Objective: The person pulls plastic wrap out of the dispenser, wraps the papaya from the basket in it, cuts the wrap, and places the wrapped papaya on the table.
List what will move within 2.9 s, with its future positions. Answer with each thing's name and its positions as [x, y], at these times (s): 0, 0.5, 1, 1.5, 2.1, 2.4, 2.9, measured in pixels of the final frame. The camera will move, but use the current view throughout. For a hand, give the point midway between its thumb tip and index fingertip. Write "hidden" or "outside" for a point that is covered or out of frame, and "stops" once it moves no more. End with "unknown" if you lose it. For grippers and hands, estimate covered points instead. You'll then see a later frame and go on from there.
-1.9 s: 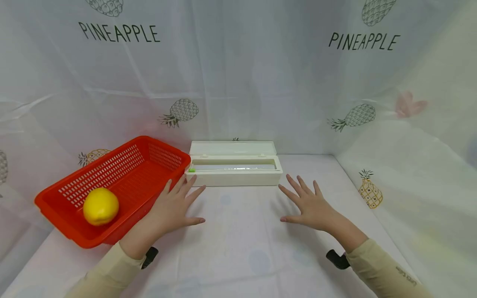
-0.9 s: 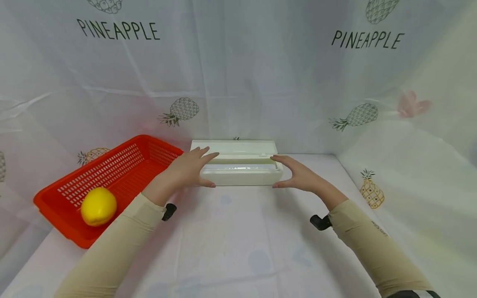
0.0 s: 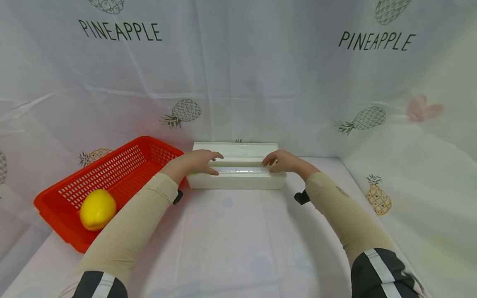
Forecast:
left hand: [220, 168] [220, 167] [217, 167] [217, 168] [215, 166] [212, 168] [206, 168]

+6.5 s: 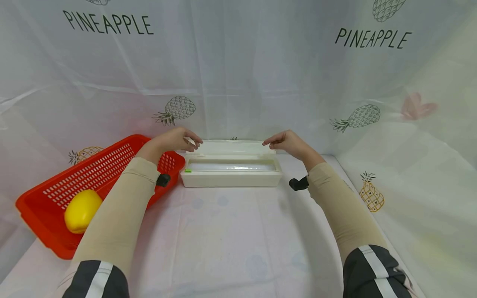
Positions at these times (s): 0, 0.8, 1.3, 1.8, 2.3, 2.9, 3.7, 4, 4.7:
clear plastic wrap sheet: [233, 155] [233, 149] [234, 145] [234, 141] [235, 135] [236, 130] [237, 130] [240, 136] [241, 159]
left hand: [197, 146] [197, 135] [199, 127] [198, 117] [198, 106] [196, 94] [194, 92] [193, 105] [180, 151]
right hand: [269, 146] [272, 134] [275, 126] [278, 116] [280, 106] [283, 93] [293, 91] [303, 102] [316, 144]

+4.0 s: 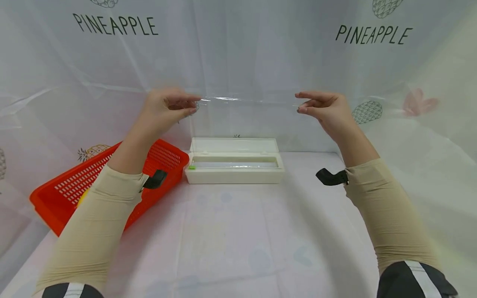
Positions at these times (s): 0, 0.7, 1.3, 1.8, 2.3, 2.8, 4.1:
clear plastic wrap sheet: [241, 132] [242, 154] [240, 174] [241, 192] [241, 206] [237, 214] [237, 220]
left hand: [196, 102] [183, 146] [182, 197] [191, 235] [200, 263] [197, 279] [197, 283]
right hand: [303, 99] [315, 139] [325, 174] [325, 200] [317, 223] [301, 244] [292, 258]

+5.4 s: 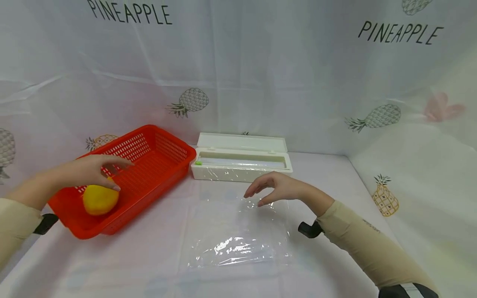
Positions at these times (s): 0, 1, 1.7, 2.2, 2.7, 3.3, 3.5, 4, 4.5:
yellow papaya: [101, 197] [101, 194] [116, 182] [159, 149] [225, 180] [246, 179] [245, 184] [245, 199] [245, 202]
left hand: [123, 180] [106, 193] [120, 180] [159, 152] [221, 183] [239, 178] [238, 182] [239, 198] [239, 202]
right hand: [253, 203] [246, 221] [239, 220] [236, 188] [246, 173] [263, 180] [263, 186] [262, 201] [261, 205]

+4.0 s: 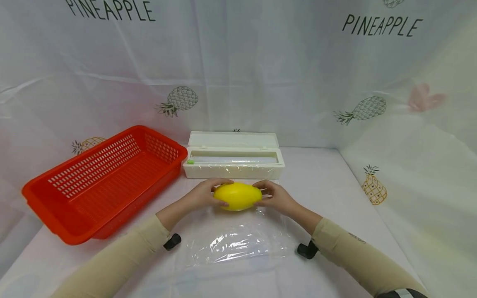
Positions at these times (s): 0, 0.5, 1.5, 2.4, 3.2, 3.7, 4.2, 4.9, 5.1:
clear plastic wrap sheet: [233, 218] [233, 218] [233, 218] [236, 219] [237, 217] [236, 211] [236, 202] [238, 193] [237, 192]
left hand: [232, 195] [232, 199] [208, 237] [191, 276] [183, 264] [181, 254] [185, 230] [195, 196] [197, 190]
right hand: [255, 197] [254, 201] [274, 226] [283, 262] [285, 249] [290, 238] [288, 220] [285, 197] [284, 192]

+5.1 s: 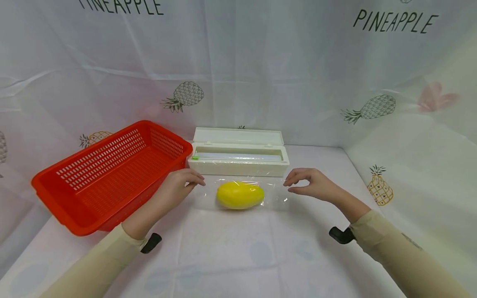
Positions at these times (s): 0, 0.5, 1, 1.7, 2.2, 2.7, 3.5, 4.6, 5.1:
yellow papaya: [240, 195] [240, 191] [239, 190] [239, 188] [239, 189] [239, 189] [238, 189] [238, 187] [239, 183]
left hand: [202, 186] [206, 174] [209, 174] [210, 189] [212, 192] [213, 192] [209, 192] [233, 188] [234, 186]
right hand: [289, 191] [283, 180] [278, 179] [274, 193] [276, 198] [261, 186] [239, 188] [243, 190] [242, 183]

